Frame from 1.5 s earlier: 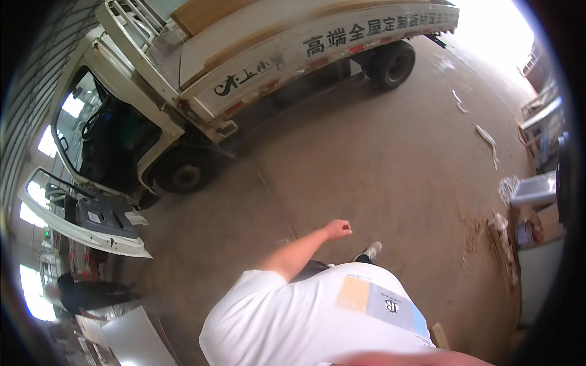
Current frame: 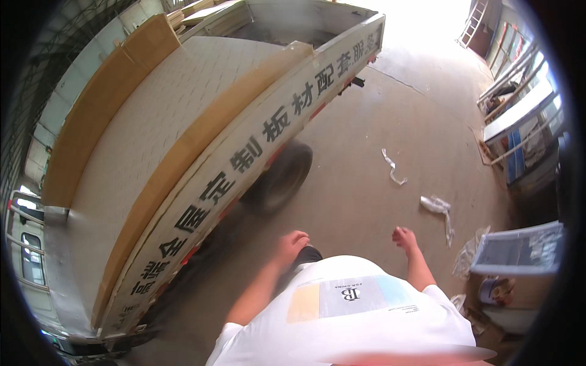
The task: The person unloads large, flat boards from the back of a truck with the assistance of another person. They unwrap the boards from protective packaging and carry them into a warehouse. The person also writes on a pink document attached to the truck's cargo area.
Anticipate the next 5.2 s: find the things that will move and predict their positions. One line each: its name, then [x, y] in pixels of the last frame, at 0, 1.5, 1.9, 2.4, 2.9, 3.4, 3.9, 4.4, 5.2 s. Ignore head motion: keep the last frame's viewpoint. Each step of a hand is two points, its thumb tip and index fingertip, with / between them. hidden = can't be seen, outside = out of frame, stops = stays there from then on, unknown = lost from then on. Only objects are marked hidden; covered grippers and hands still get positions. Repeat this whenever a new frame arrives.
large grey board with printed film: [151, 128] [198, 83] [188, 95] [183, 98] [182, 96] [199, 85] [195, 59] [187, 73] [189, 80]
left hand: [306, 239]/[307, 237] [282, 64]/[273, 56] [281, 62]/[272, 55] [281, 62]/[273, 58] [281, 62]/[275, 58] [274, 41]/[275, 45] [257, 60]/[263, 62] [254, 61]/[260, 62] [257, 50]/[263, 51]
right hand: [397, 229]/[394, 234] [288, 61]/[282, 60] [286, 59]/[283, 59] [281, 57]/[289, 57] [280, 58]/[288, 58] [280, 56]/[287, 55] [276, 51]/[282, 52] [279, 49]/[284, 49] [276, 38]/[289, 39]

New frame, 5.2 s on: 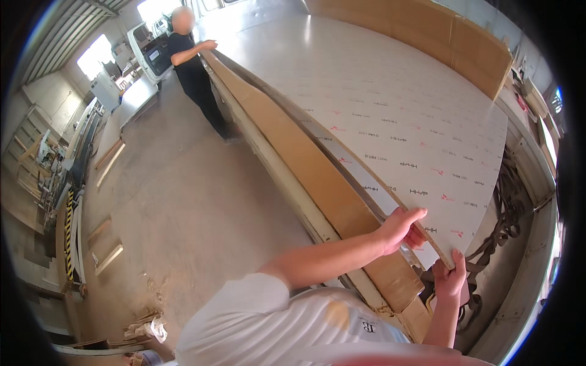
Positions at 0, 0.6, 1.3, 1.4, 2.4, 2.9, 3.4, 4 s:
large grey board with printed film: [362, 101] [358, 101] [386, 218] [387, 219] [283, 327] [222, 311] [197, 338] [220, 273]
left hand: [425, 210]/[428, 221] [426, 211]/[422, 224] [385, 334]/[393, 335] [377, 337]/[387, 331] outside/[202, 365] outside outside outside/[220, 364]
right hand: [459, 249]/[452, 272] [464, 260]/[453, 285] [395, 357]/[383, 350] [390, 355]/[380, 353] [376, 365]/[355, 352] [401, 347]/[390, 334] outside [425, 331]/[414, 316]

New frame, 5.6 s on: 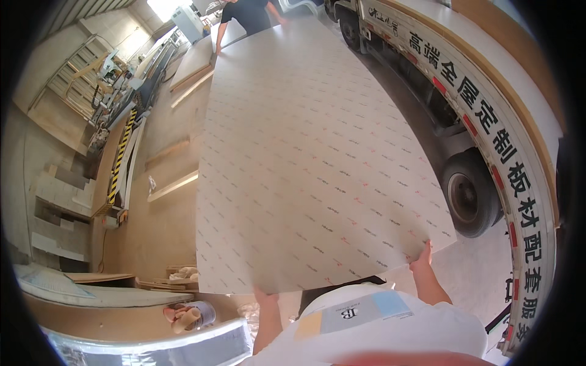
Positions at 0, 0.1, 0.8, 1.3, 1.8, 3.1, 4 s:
large grey board with printed film: [298, 133] [288, 127] [236, 103] [237, 82] [235, 68] [236, 44] [235, 46]
left hand: [255, 281]/[260, 274] [245, 267]/[251, 260] [194, 207]/[204, 205] [186, 163]/[193, 161] [185, 131]/[193, 131] [194, 91]/[199, 92] [196, 87]/[201, 89]
right hand: [429, 237]/[421, 241] [417, 226]/[410, 231] [342, 193]/[339, 199] [319, 165]/[316, 172] [298, 140]/[298, 148] [263, 81]/[264, 88] [259, 67]/[260, 74]

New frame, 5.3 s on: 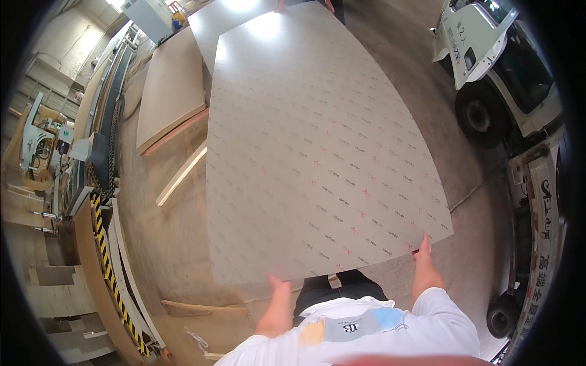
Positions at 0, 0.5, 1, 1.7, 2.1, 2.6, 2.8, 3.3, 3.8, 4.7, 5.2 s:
large grey board with printed film: [307, 133] [298, 99] [298, 58] [278, 28] [272, 16] [263, 24] [256, 27] [259, 32] [257, 16] stops
left hand: [267, 271]/[276, 263] [266, 233]/[275, 222] [275, 208]/[285, 200] [263, 135]/[271, 130] [260, 101]/[267, 100] [256, 95]/[263, 97] [253, 100]/[260, 102] [251, 93]/[258, 94] [273, 80]/[275, 83] [291, 21]/[293, 17] [245, 103]/[249, 107]
right hand: [428, 231]/[420, 234] [424, 177]/[418, 183] [423, 137]/[418, 146] [389, 88]/[387, 98] [365, 65]/[365, 73] [328, 70]/[330, 80] [323, 67]/[325, 77] [315, 65]/[317, 73] [327, 71]/[332, 76] [307, 27]/[291, 31] [317, 225]/[314, 227]

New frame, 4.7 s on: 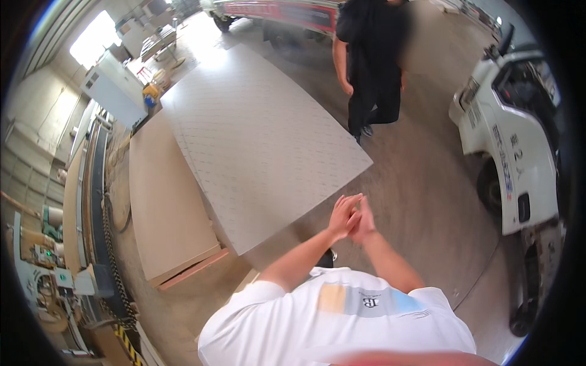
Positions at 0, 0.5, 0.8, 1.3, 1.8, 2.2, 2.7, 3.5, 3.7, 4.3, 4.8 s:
left hand: [351, 211]/[351, 200] [296, 288]/[299, 287] [295, 273]/[296, 271] [339, 262]/[339, 260] [318, 250]/[315, 250] [376, 270]/[374, 268] [390, 316]/[388, 312] [441, 361]/[440, 358] [446, 363]/[446, 362] [461, 346]/[459, 344] [497, 338]/[496, 337]
right hand: [362, 203]/[339, 206] [386, 354]/[384, 355] [357, 349]/[353, 350] [362, 325]/[355, 324] [317, 354]/[313, 351] [337, 353]/[333, 350] outside outside outside outside outside

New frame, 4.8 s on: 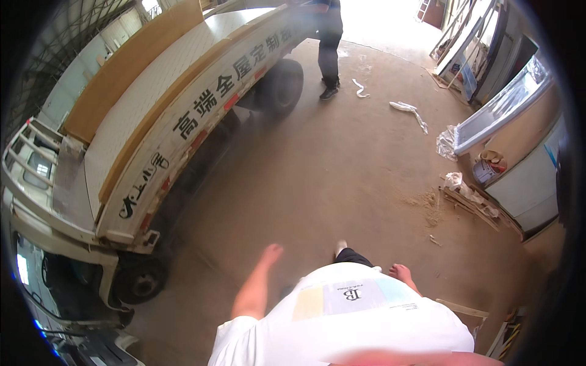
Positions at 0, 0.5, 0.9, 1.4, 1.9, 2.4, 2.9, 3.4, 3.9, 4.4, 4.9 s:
clipboard with pink papers: hidden hidden hidden hidden outside outside [261, 4] [259, 6] [248, 6] [244, 10] [245, 13]
left hand: [281, 249]/[281, 250] [280, 182]/[281, 183] [267, 120]/[267, 121] [255, 37]/[255, 37] [235, 28]/[234, 30] [240, 30]/[240, 32] [261, 21]/[260, 19] [259, 24]/[259, 20] [248, 28]/[246, 24] [256, 29]/[255, 26] [261, 25]/[261, 24]
right hand: [392, 266]/[390, 267] [360, 179]/[360, 184] [330, 101]/[330, 105] [311, 71]/[311, 74] [282, 10]/[282, 9] [280, 11]/[282, 1] [269, 20]/[268, 16] [266, 15]/[268, 15] [261, 16]/[259, 17] [259, 20]/[259, 20] [260, 21]/[261, 20]

